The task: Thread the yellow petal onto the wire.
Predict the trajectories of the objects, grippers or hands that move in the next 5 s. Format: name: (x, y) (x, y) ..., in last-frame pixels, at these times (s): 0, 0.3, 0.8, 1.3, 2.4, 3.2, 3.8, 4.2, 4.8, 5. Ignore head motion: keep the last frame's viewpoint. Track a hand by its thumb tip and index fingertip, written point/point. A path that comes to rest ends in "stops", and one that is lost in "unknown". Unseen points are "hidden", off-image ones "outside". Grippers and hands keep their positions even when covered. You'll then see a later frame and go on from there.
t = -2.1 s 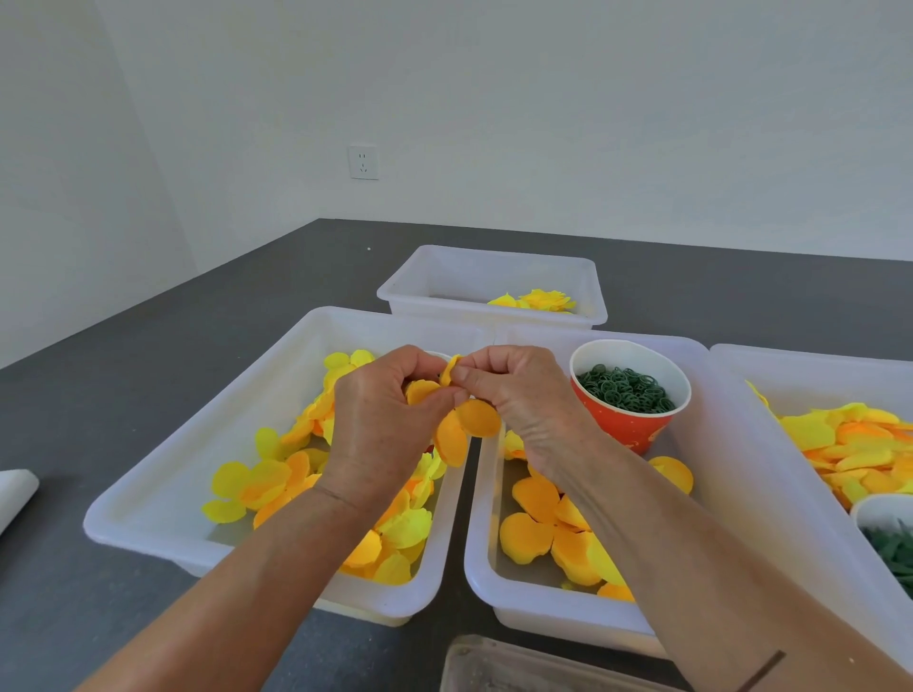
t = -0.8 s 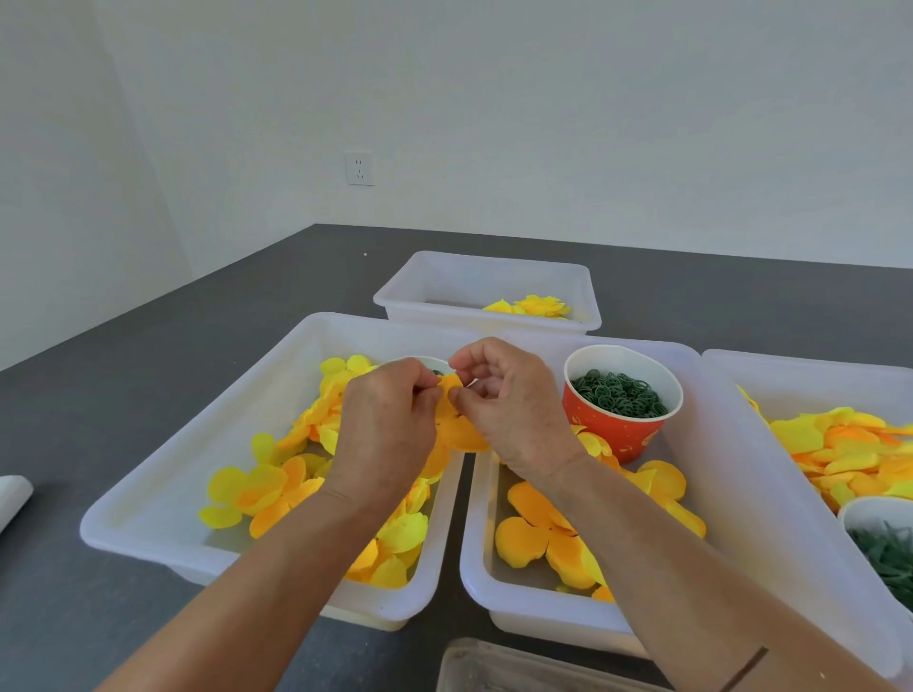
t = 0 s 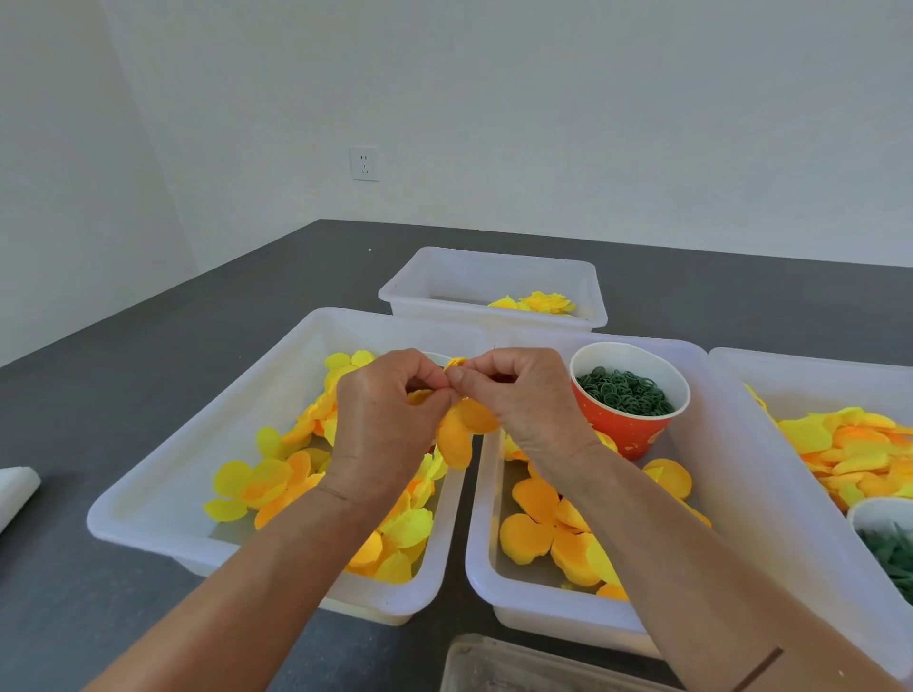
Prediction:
orange fabric petal stack: (456, 412) (456, 413) (449, 410) (422, 410) (398, 374) (383, 379) (362, 376) (324, 363) (343, 349) (403, 369)
lemon-yellow fabric petal: hidden hidden hidden (435, 394) (451, 352) (439, 365) (466, 346) (422, 396) (393, 467) hidden
left hand: (454, 384)/(449, 387) (457, 388)/(450, 386) (440, 368)/(433, 369) (411, 388)/(424, 371) (357, 358)/(359, 354) (340, 378)/(342, 347) (311, 379)/(317, 344) (266, 366)/(273, 341) (302, 328)/(304, 319) (381, 336)/(380, 324)
right hand: (445, 367)/(446, 376) (444, 375)/(444, 375) (455, 378)/(457, 386) (441, 395)/(440, 397) (475, 343)/(475, 335) (447, 364)/(443, 354) (485, 338)/(478, 340) (435, 382)/(424, 375) (410, 403)/(406, 393) (423, 339)/(431, 350)

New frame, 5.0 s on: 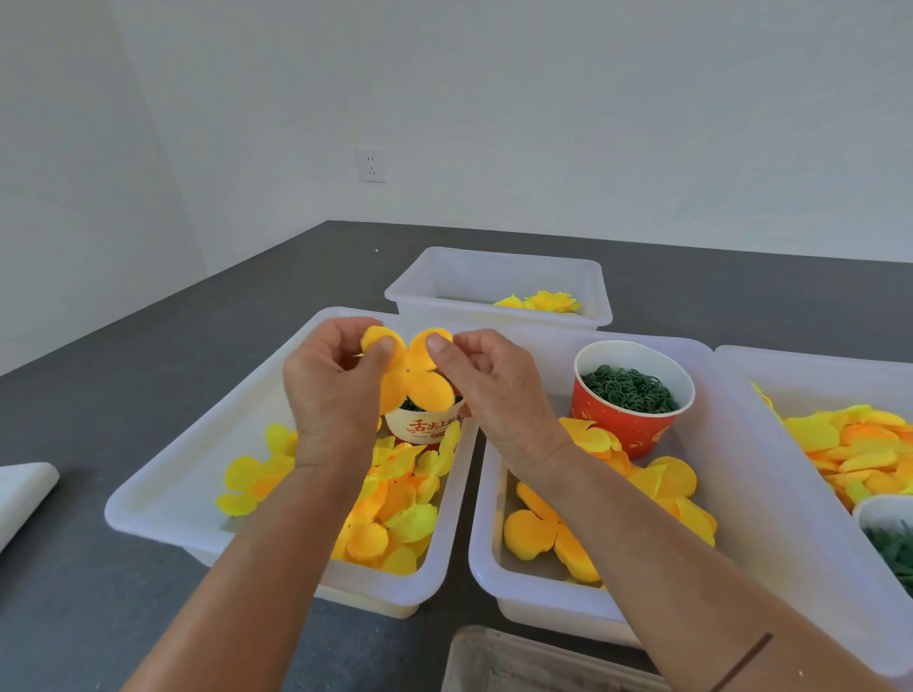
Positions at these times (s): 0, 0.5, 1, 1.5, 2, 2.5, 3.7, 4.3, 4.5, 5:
orange fabric petal stack: (408, 367) (434, 381) (449, 388) (474, 387) (457, 394) (458, 391) (431, 397) (429, 398) (419, 382) (419, 378)
left hand: (386, 335)/(385, 323) (423, 349)/(419, 369) (441, 355)/(447, 373) (465, 376)/(469, 372) (452, 367)/(441, 386) (454, 389)/(471, 363) (419, 369)/(414, 370) (410, 368)/(421, 381) (402, 364)/(411, 379) (397, 350)/(405, 367)
right hand: (428, 337)/(435, 348) (442, 350)/(440, 359) (448, 354)/(447, 354) (462, 348)/(462, 345) (439, 371)/(442, 370) (458, 373)/(456, 381) (445, 372)/(447, 345) (458, 351)/(455, 352) (478, 332)/(474, 337) (456, 378)/(445, 362)

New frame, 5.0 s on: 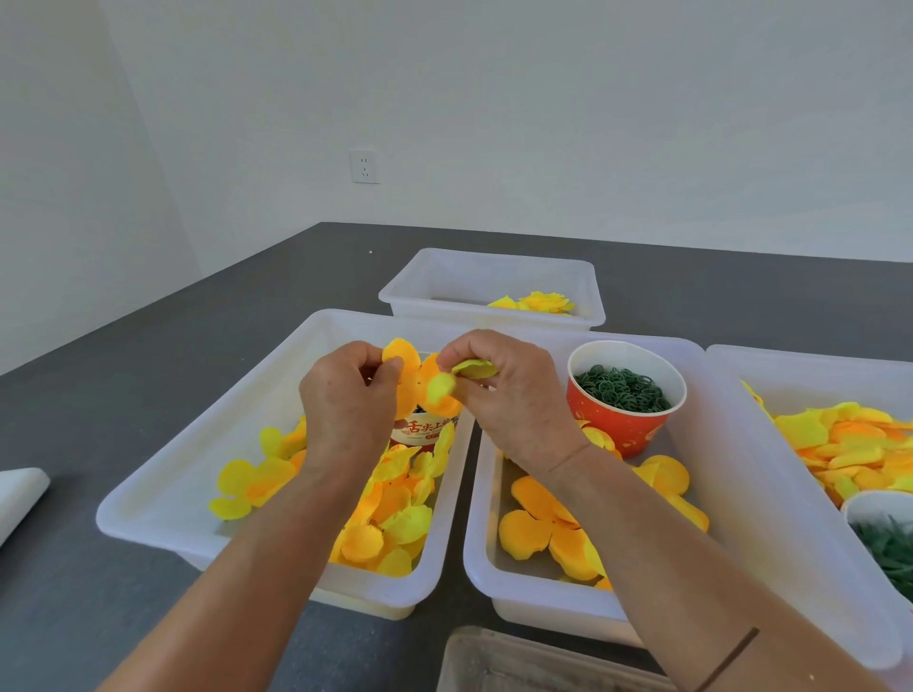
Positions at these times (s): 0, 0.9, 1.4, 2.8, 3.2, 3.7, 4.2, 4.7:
orange fabric petal stack: (412, 380) (354, 358) (324, 345) (438, 382) (451, 416) (462, 381) (447, 388) (436, 393)
lemon-yellow fabric petal: (455, 377) (462, 374) (420, 419) hidden hidden hidden hidden hidden
left hand: (390, 352)/(398, 369) (310, 348)/(330, 356) (277, 338)/(293, 345) (428, 363)/(442, 368) (448, 388)/(433, 399) (442, 363)/(456, 359) (429, 355)/(444, 355) (446, 363)/(442, 364)
right hand: (450, 380)/(438, 363) (457, 362)/(457, 355) (423, 391)/(406, 380) (440, 356)/(438, 365) (437, 374)/(437, 385) (458, 345)/(455, 348) (454, 355)/(449, 349) (451, 368)/(451, 361)

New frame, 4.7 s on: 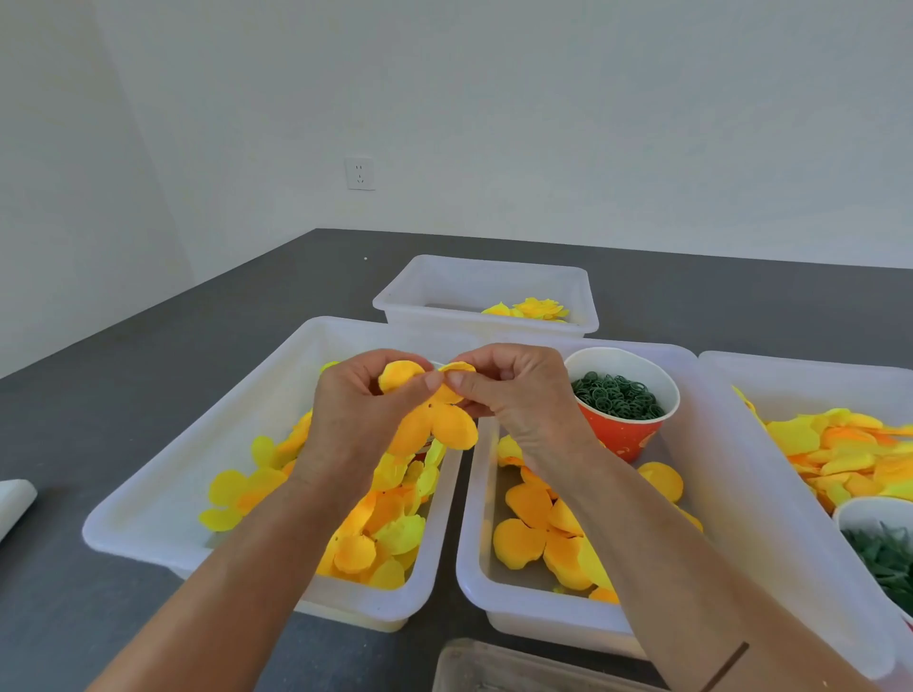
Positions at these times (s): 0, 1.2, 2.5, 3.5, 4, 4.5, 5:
orange fabric petal stack: (429, 402) (437, 417) (426, 402) (439, 423) (442, 419) (444, 416) (441, 399)
left hand: (439, 372)/(435, 372) (421, 374)/(430, 396) (401, 362)/(400, 381) (443, 381)/(437, 381) (442, 391)/(439, 388) (446, 388)/(440, 383) (440, 372)/(442, 358)
right hand: (444, 377)/(444, 370) (443, 378)/(445, 375) (440, 376)/(433, 374) (440, 377)/(472, 372) (441, 379)/(440, 395) (446, 384)/(441, 390) (453, 379)/(451, 384)

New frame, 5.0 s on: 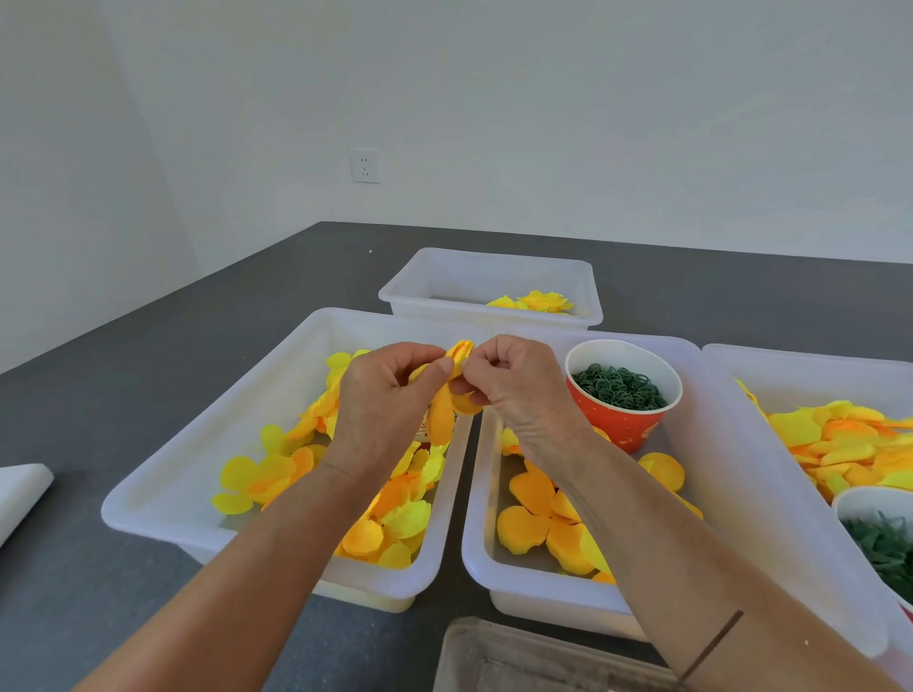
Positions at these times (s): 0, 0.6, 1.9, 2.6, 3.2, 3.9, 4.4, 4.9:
orange fabric petal stack: (447, 388) (449, 383) (430, 405) (400, 385) (372, 386) (370, 433) (354, 425) hidden
yellow fabric petal: hidden hidden (451, 378) (456, 366) (460, 355) (427, 381) (408, 411) (412, 435)
left hand: (446, 361)/(448, 348) (453, 367)/(459, 347) (422, 392)/(425, 380) (378, 374)/(373, 369) (333, 360)/(337, 340) (332, 406)/(346, 399) (309, 406)/(303, 386) (361, 369)/(377, 370)
right hand: (458, 368)/(457, 373) (460, 366)/(459, 356) (454, 387)/(425, 351) (459, 396)/(442, 387) (476, 340)/(473, 355) (460, 372)/(457, 373) (432, 386)/(433, 374) (508, 352)/(506, 365)

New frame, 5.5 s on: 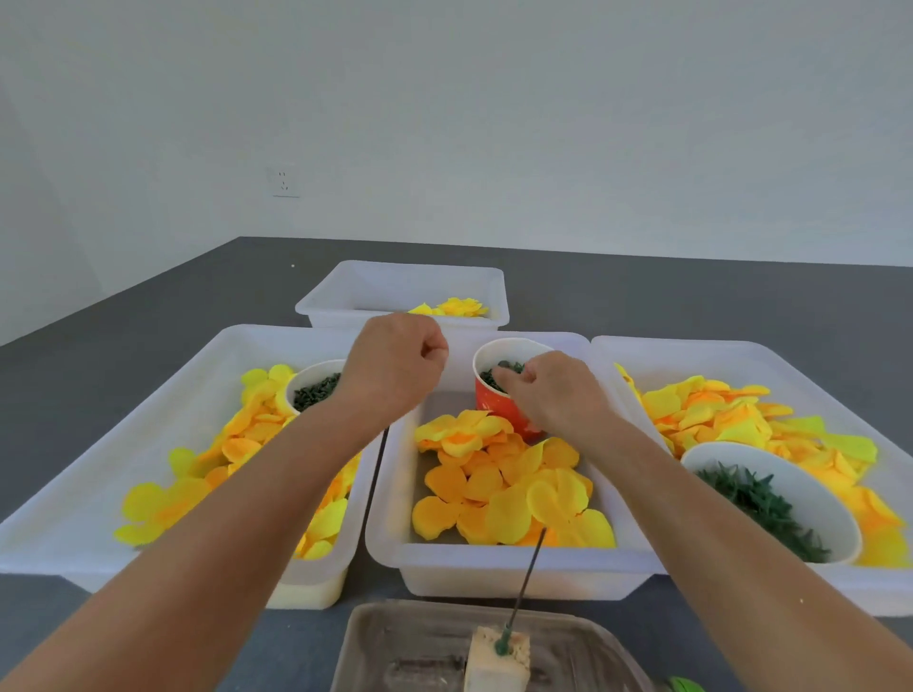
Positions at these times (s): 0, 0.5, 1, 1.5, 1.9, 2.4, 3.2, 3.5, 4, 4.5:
large yellow fabric petal: hidden (489, 450) (513, 481) (508, 503) stops
large golden-yellow petal stack: (465, 432) (465, 432) (461, 447) (465, 417) (491, 393) (492, 411) (496, 401) (484, 410) (489, 410) (480, 393)
left hand: (432, 340)/(438, 352) (427, 367)/(435, 373) (473, 424)/(480, 413) (445, 400)/(453, 390) (479, 384)/(483, 350) (487, 388)/(475, 383) (480, 356)/(488, 374) (465, 365)/(451, 389) (471, 363)/(457, 391) (487, 360)/(467, 367)
right hand: (498, 365)/(522, 398) (487, 440)/(496, 420) (524, 468)/(515, 453) (519, 394)/(499, 392) (490, 374)/(486, 381) (489, 367)/(488, 374) (504, 355)/(496, 369) (487, 367)/(493, 381) (496, 358)/(510, 387) (490, 366)/(488, 369)

